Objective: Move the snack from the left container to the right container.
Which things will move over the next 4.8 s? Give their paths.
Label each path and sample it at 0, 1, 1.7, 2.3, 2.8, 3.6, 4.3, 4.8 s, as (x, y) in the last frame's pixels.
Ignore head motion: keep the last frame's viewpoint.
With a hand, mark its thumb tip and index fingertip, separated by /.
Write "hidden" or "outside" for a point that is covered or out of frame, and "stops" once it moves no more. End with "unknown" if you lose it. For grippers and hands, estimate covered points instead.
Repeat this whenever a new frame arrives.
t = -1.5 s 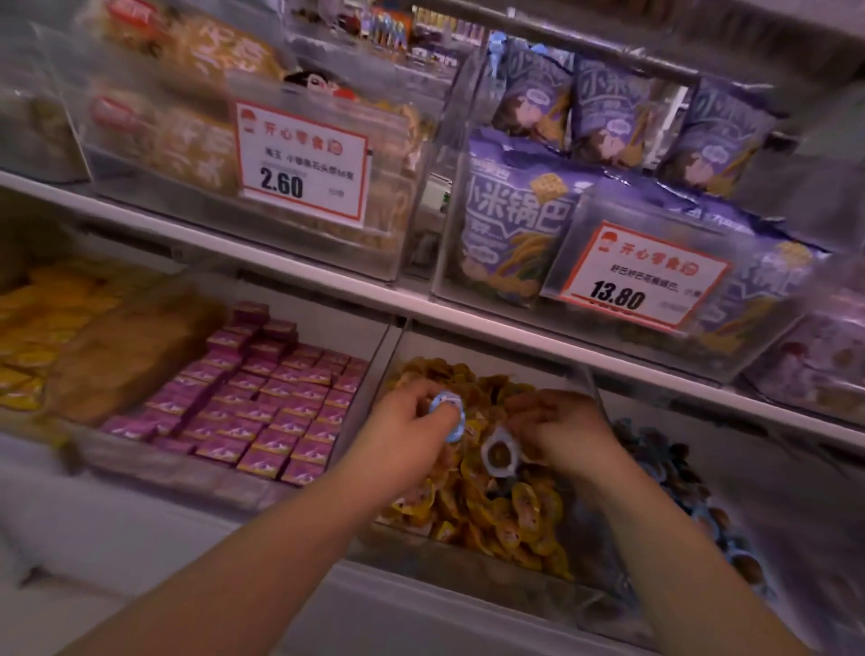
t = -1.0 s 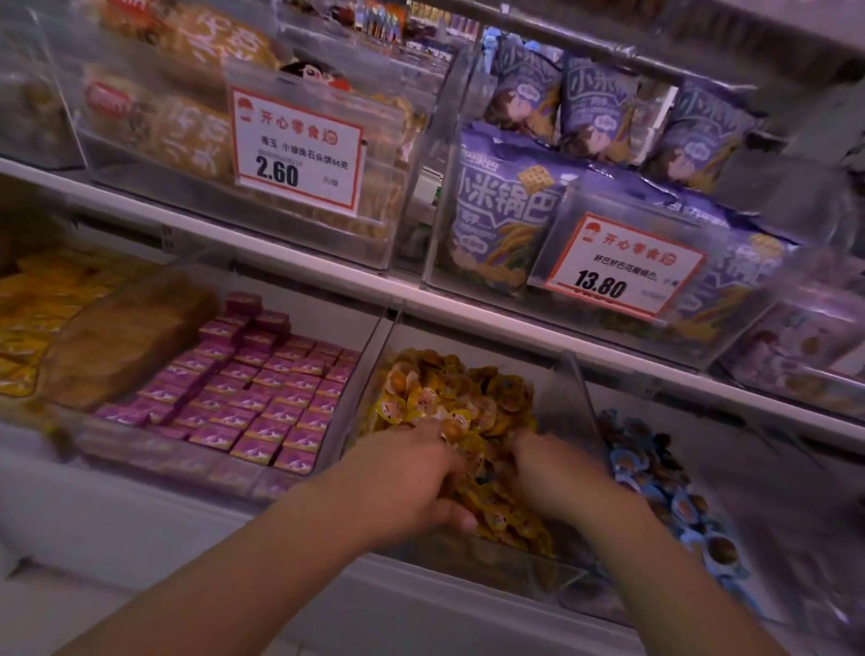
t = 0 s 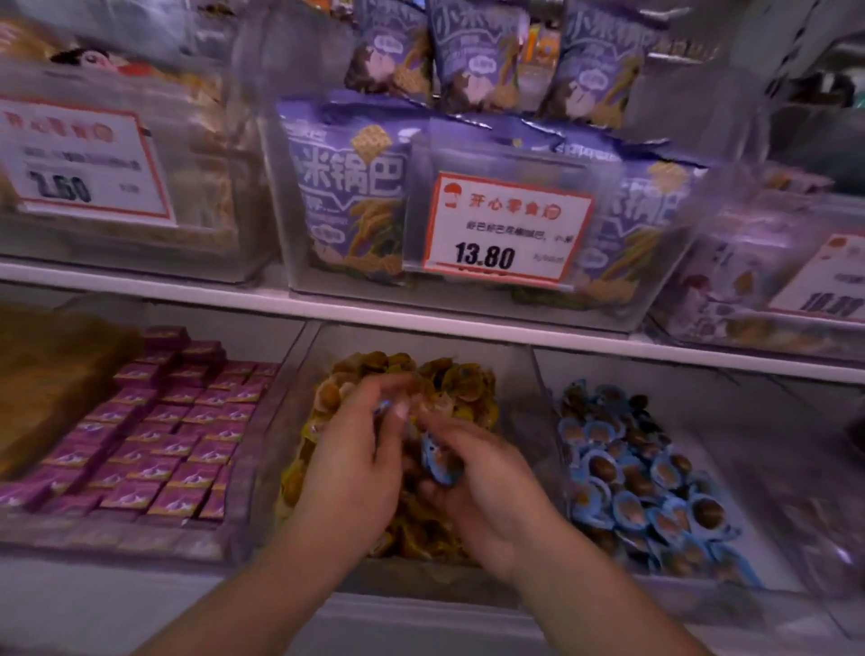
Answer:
bunch of blue snack cups: hidden hidden (469, 404) (469, 404) (477, 403) (394, 449) (421, 431) (608, 409)
left hand: (399, 401)/(416, 379) (464, 475)/(457, 442) (475, 480)/(487, 446) (450, 417)/(462, 361) (476, 418)/(469, 382) (374, 404)/(401, 403) (444, 458)/(431, 389) (452, 438)/(453, 400)
right hand: (423, 425)/(406, 418) (540, 371)/(536, 365) (537, 408)/(537, 361) (538, 402)/(533, 358) (541, 405)/(536, 358) (385, 484)/(390, 418) (429, 417)/(395, 412) (579, 402)/(576, 383)

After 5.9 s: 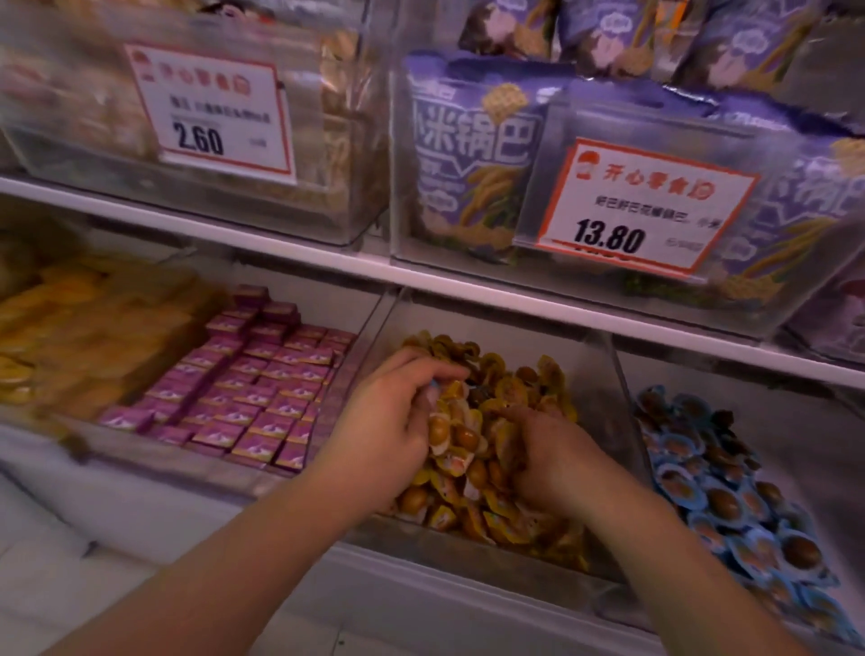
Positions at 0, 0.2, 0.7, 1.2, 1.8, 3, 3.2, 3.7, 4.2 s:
bunch of blue snack cups: (432, 391) (430, 384) (463, 398) (436, 387) (441, 375) hidden hidden hidden hidden
left hand: (428, 389)/(466, 372) (433, 384)/(466, 367) (484, 381)/(480, 379) (423, 369)/(444, 361) (451, 371)/(449, 347) (532, 514)/(528, 463) (493, 459)/(484, 424) (469, 462)/(461, 428) (470, 474)/(437, 364)
right hand: (505, 477)/(494, 408) (491, 449)/(485, 405) (476, 414)/(483, 366) (485, 386)/(473, 377) (526, 362)/(518, 347) (723, 401)/(704, 384) (571, 421)/(546, 400) (442, 364)/(434, 346) (431, 368)/(437, 387)

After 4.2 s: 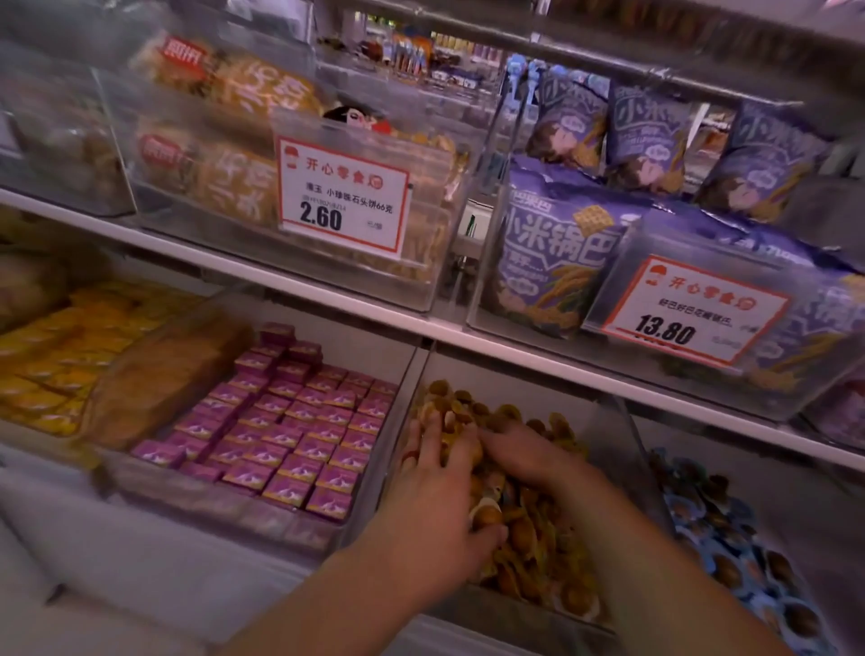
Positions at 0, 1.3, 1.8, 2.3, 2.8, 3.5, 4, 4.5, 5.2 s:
bunch of blue snack cups: hidden (521, 484) (521, 484) (513, 482) (579, 455) (751, 550) hidden hidden hidden
blue snack cup: hidden hidden hidden hidden hidden hidden (502, 510) (494, 503) (506, 437)
blue snack cup: hidden hidden hidden hidden hidden hidden (564, 505) (530, 510) (534, 474)
left hand: (503, 529)/(473, 417) (498, 448)/(500, 406) (500, 491)/(485, 488) (492, 482)/(489, 462) (510, 428)/(501, 421) (594, 527)/(583, 497) (491, 498)/(470, 477) (506, 518)/(488, 486) (496, 422)/(504, 424)
right hand: (460, 419)/(459, 437) (556, 482)/(530, 458) (558, 464)/(526, 424) (502, 490)/(481, 462) (572, 430)/(559, 423) (733, 498)/(712, 476) (610, 463)/(582, 441) (507, 533)/(494, 481) (541, 490)/(515, 469)

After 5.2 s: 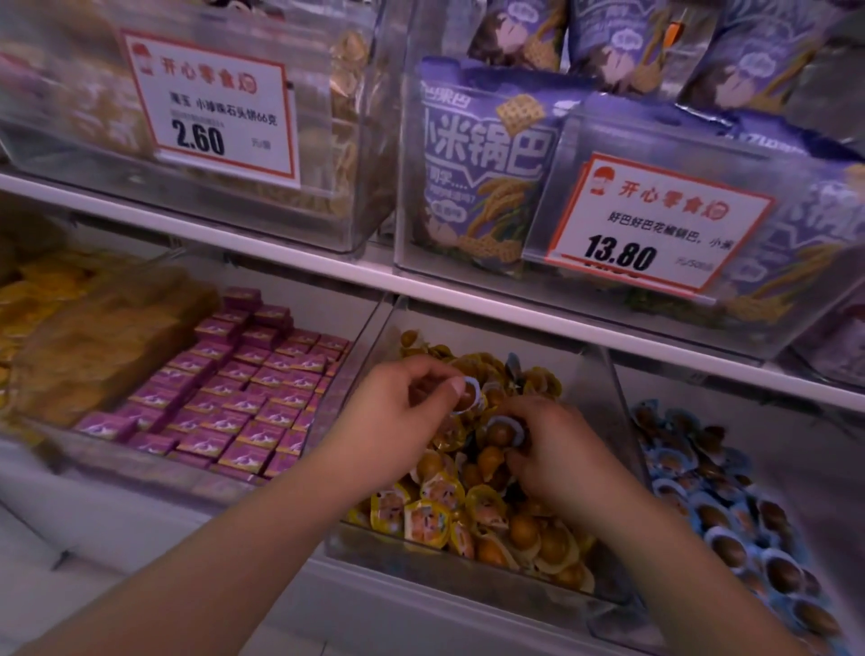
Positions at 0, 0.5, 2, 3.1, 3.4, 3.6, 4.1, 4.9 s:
blue snack cup: (465, 394) (477, 418) (518, 407) hidden hidden hidden hidden hidden
blue snack cup: (501, 431) (516, 397) (570, 412) hidden hidden hidden hidden hidden
left hand: (455, 378)/(465, 379) (508, 449)/(502, 415) (537, 421)/(539, 357) (569, 454)/(553, 442) (549, 401)/(538, 372) (541, 416)/(526, 399) (538, 372)/(512, 377) (479, 363)/(486, 372)
right hand: (512, 448)/(484, 427) (498, 413)/(496, 392) (547, 377)/(503, 377) (600, 440)/(594, 392) (603, 449)/(583, 398) (594, 443)/(583, 401) (602, 451)/(580, 408) (590, 452)/(580, 407)

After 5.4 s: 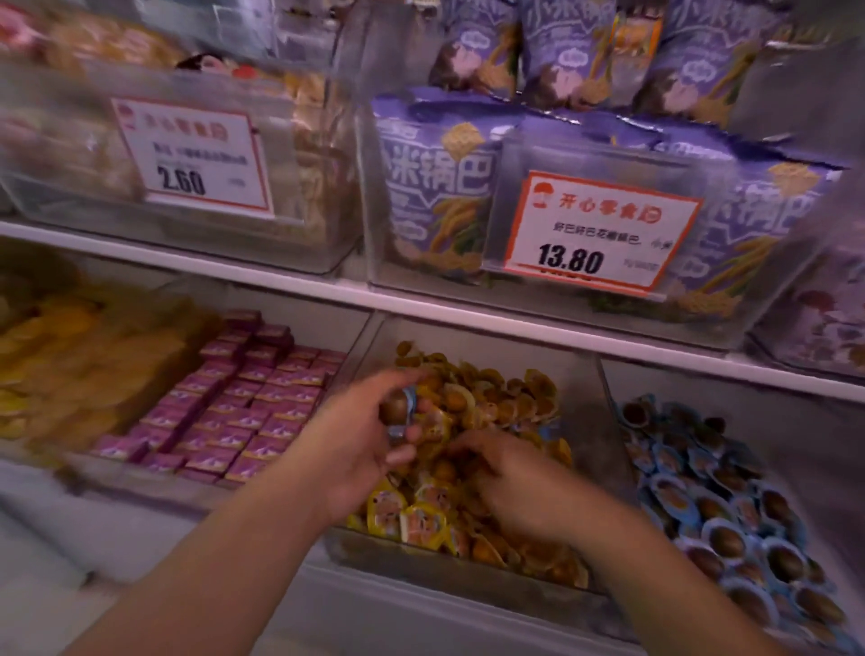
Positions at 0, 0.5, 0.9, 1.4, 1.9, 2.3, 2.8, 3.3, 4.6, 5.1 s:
bunch of blue snack cups: (399, 413) (406, 414) (409, 402) (412, 399) (392, 400) (402, 408) (379, 403) hidden (426, 460) (428, 409)
left hand: (422, 382)/(433, 382) (413, 384)/(429, 382) (411, 389)/(427, 380) (418, 386)/(431, 381) (401, 391)/(413, 385) (408, 398)/(421, 389) (407, 387)/(412, 378) (426, 433)/(440, 437) (457, 462)/(434, 449) (423, 374)/(425, 384)
right hand: (475, 476)/(436, 452) (454, 467)/(451, 454) (505, 463)/(498, 453) (438, 476)/(466, 417) (427, 455)/(442, 409) (433, 435)/(431, 427) (472, 364)/(456, 378) (503, 440)/(481, 417) (522, 388)/(517, 376) (493, 416)/(509, 408)

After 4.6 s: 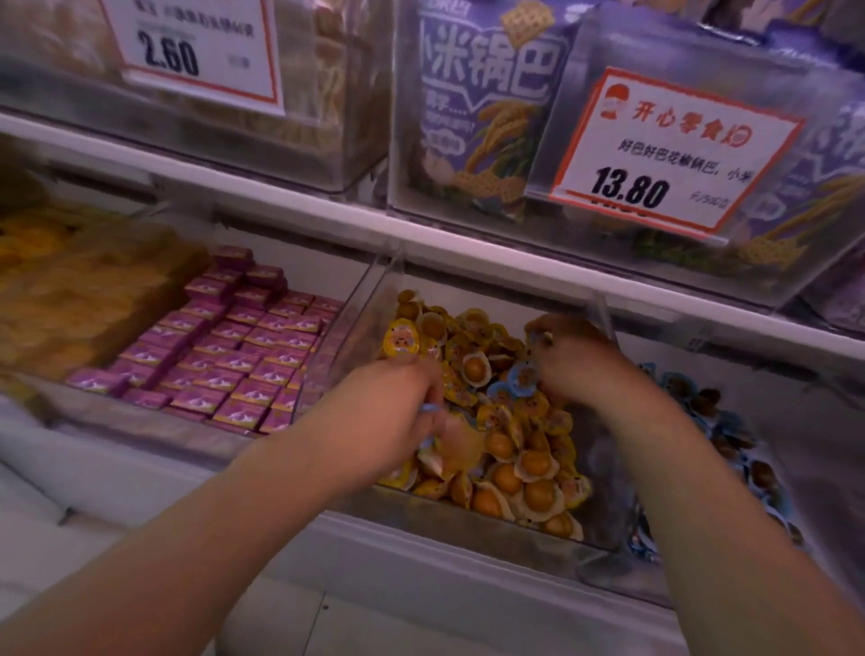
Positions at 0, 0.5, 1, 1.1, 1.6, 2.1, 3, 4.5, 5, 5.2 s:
bunch of blue snack cups: (430, 413) (436, 360) (501, 364) (534, 374) (721, 406) hidden hidden hidden hidden hidden
blue snack cup: hidden hidden hidden hidden (518, 392) (518, 392) (452, 383) (434, 324) (678, 364) (765, 478)
blue snack cup: hidden hidden hidden hidden hidden hidden hidden (505, 361) (713, 401) hidden
left hand: (461, 416)/(438, 402) (432, 323)/(434, 334) (524, 371)/(526, 330) (569, 415)/(550, 307) (547, 454)/(547, 424) (448, 393)/(446, 387) (460, 375)/(441, 376) (441, 317)/(450, 313) (549, 406)/(555, 352) (523, 442)/(519, 429)
right hand: (529, 347)/(523, 335) (497, 374)/(514, 366) (516, 343)/(458, 348) (521, 357)/(486, 346) (707, 389)/(696, 377) (605, 368)/(573, 352) (469, 423)/(467, 387) (507, 339)/(474, 345) (653, 372)/(634, 371) (761, 437)/(747, 457)

